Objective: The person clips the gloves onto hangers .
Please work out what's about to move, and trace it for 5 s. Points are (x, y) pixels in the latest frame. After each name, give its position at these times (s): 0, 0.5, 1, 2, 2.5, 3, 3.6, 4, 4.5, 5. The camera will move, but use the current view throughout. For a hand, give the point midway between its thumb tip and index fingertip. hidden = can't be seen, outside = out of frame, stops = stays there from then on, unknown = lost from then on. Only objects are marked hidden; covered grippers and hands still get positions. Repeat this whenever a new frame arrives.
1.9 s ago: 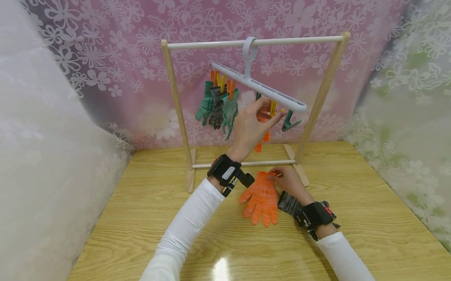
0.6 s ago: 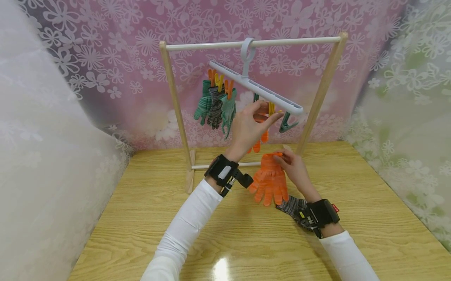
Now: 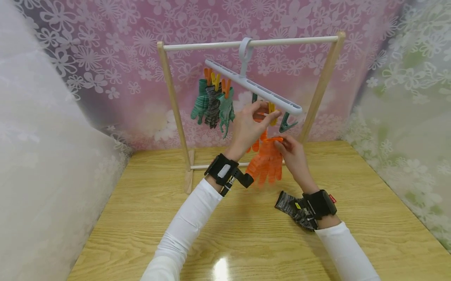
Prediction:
orange knit glove: (268, 159) (266, 153) (264, 151) (268, 147) (270, 147) (270, 147) (277, 141) stops
left hand: (278, 111) (277, 111) (275, 110) (274, 111) (275, 112) (275, 114) (268, 115) (279, 114) (300, 122) (299, 120)
right hand: (276, 140) (277, 135) (277, 130) (278, 123) (279, 123) (279, 127) (280, 137) (279, 142) (280, 149) (276, 164)

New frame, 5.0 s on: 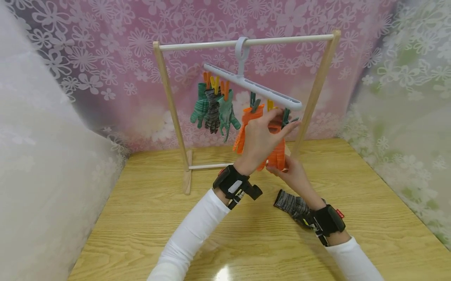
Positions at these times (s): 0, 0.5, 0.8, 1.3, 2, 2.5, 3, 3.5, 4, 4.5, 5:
gray-black knit glove: (296, 208) (296, 208) (296, 208) (298, 211) (294, 209) (286, 205) (283, 196) (280, 188) (277, 175) (279, 164) (277, 161)
left hand: (296, 120) (295, 122) (293, 123) (292, 124) (291, 126) (290, 126) (291, 125) (291, 124) (291, 124) (289, 124) (287, 123)
right hand: (273, 165) (279, 174) (281, 186) (285, 197) (279, 194) (274, 187) (277, 176) (278, 170) (283, 158) (287, 146) (287, 142)

